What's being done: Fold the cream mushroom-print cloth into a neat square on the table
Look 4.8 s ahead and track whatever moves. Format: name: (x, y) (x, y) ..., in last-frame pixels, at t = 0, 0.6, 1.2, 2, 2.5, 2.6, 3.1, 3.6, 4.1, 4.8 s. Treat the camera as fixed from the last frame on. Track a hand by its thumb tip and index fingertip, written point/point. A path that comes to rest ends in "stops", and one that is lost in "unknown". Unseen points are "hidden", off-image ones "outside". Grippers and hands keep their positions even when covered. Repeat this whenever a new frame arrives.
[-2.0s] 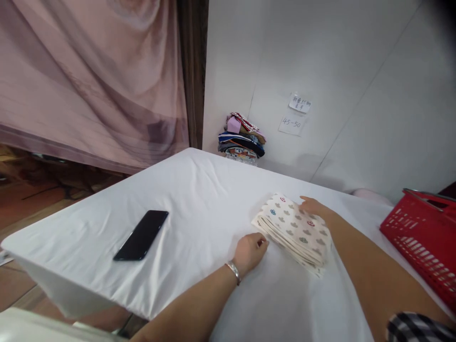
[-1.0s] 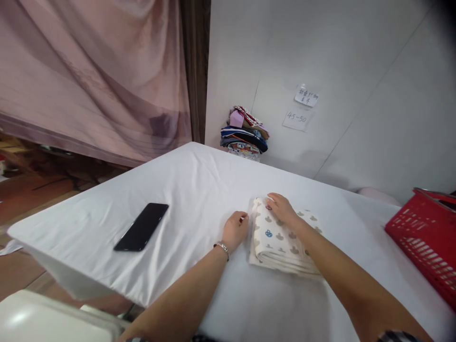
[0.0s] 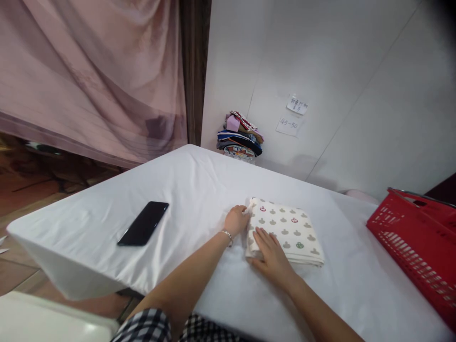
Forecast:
left hand: (247, 215)/(247, 210) (250, 202)/(252, 201) (249, 201)/(254, 198) (265, 225)/(267, 218) (273, 246)/(272, 234) (271, 256)/(272, 238) (262, 253)/(270, 239) stops
right hand: (252, 257)/(252, 233) (257, 256)/(249, 237) (255, 255)/(246, 238) (254, 260)/(249, 240) (336, 257)/(330, 255) (331, 255)/(326, 255) (316, 246)/(316, 242) (322, 252)/(319, 252) (319, 250)/(320, 250) (322, 263)/(322, 263)

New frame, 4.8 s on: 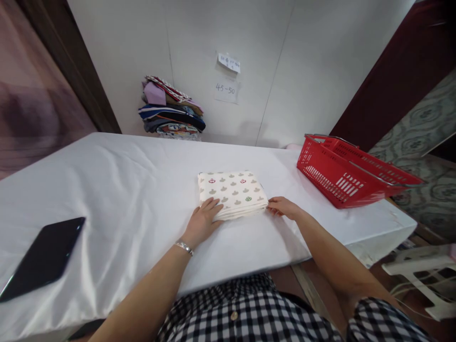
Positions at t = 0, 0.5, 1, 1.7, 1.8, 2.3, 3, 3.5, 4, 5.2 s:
left hand: (220, 220)/(224, 206) (220, 220)/(223, 206) (220, 220)/(223, 206) (220, 220)/(223, 206) (220, 220)/(223, 206) (220, 220)/(223, 206) (219, 220)/(223, 206) (219, 221)/(224, 207) (220, 223)/(224, 208) (201, 180)/(199, 175)
right hand: (267, 206)/(267, 207) (267, 207)/(269, 207) (269, 196)/(271, 201) (265, 198)/(268, 201) (266, 199)/(269, 201) (268, 204)/(270, 206) (269, 197)/(271, 201) (263, 198)/(268, 202) (257, 195)/(258, 191) (242, 194)/(243, 186)

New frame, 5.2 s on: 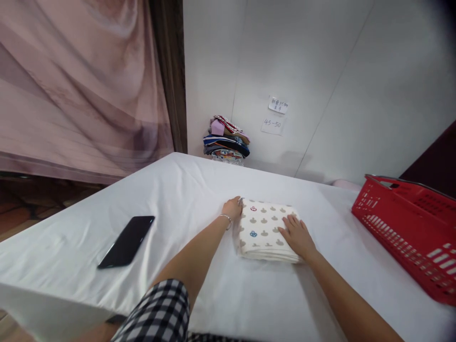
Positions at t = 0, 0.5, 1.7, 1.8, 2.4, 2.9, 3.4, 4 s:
left hand: (241, 204)/(240, 198) (237, 202)/(242, 198) (248, 242)/(240, 247) (245, 242)/(239, 247) (268, 240)/(265, 223) (264, 242)/(260, 226) (270, 240)/(263, 226) (261, 216)/(255, 204)
right hand: (281, 229)/(282, 220) (279, 234)/(276, 223) (280, 232)/(275, 222) (280, 231)/(275, 222) (280, 229)/(276, 222) (276, 213)/(277, 205) (278, 215)/(281, 209) (278, 215)/(281, 208)

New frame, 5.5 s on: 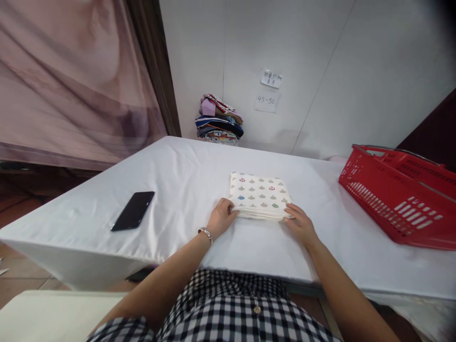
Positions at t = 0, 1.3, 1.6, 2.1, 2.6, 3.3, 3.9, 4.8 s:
left hand: (236, 212)/(234, 209) (229, 212)/(233, 209) (228, 212)/(232, 210) (231, 212)/(234, 209) (249, 208)/(251, 208) (250, 209)/(251, 211) (255, 212)/(255, 209) (261, 209)/(261, 213)
right hand: (286, 219)/(284, 210) (288, 219)/(282, 212) (287, 218)/(282, 212) (287, 216)/(283, 211) (282, 214)/(278, 209) (286, 216)/(281, 213) (281, 216)/(277, 212) (279, 214)/(275, 214)

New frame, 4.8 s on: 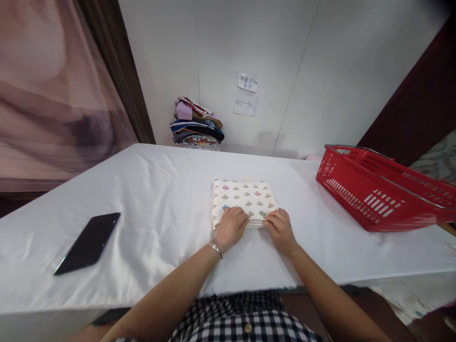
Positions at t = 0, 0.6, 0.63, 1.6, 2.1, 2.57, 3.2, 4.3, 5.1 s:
left hand: (248, 219)/(248, 222) (247, 223)/(246, 228) (247, 223)/(246, 228) (235, 209)/(230, 199) (235, 209)/(230, 198) (237, 195)/(230, 186) (235, 195)/(228, 186) (224, 197)/(217, 195) (212, 210)/(205, 201)
right hand: (266, 221)/(262, 221) (263, 217)/(257, 219) (262, 215)/(255, 216) (255, 212)/(259, 202) (251, 195)/(255, 185) (251, 197)/(255, 189) (252, 193)/(256, 185) (267, 203)/(275, 196) (255, 224)/(254, 211)

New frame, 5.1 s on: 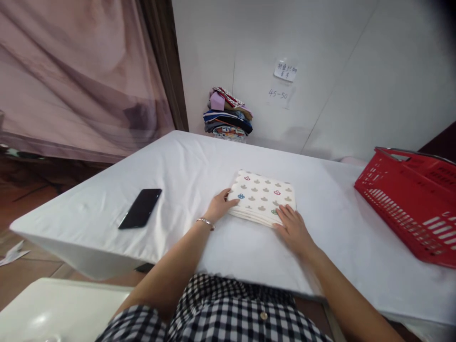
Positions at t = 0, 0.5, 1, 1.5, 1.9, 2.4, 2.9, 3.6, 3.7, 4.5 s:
left hand: (237, 200)/(230, 190) (232, 210)/(233, 205) (230, 208)/(233, 205) (230, 209)/(229, 207) (228, 208)/(227, 207) (224, 210)/(226, 210) (251, 193)/(248, 182) (248, 196)/(244, 184) stops
right hand: (278, 222)/(278, 208) (271, 222)/(268, 214) (272, 222)/(268, 215) (275, 221)/(270, 217) (271, 225)/(269, 218) (272, 226)/(267, 220) (272, 228)/(266, 220) (239, 175)/(238, 166) (235, 176)/(236, 170) (281, 198)/(285, 191)

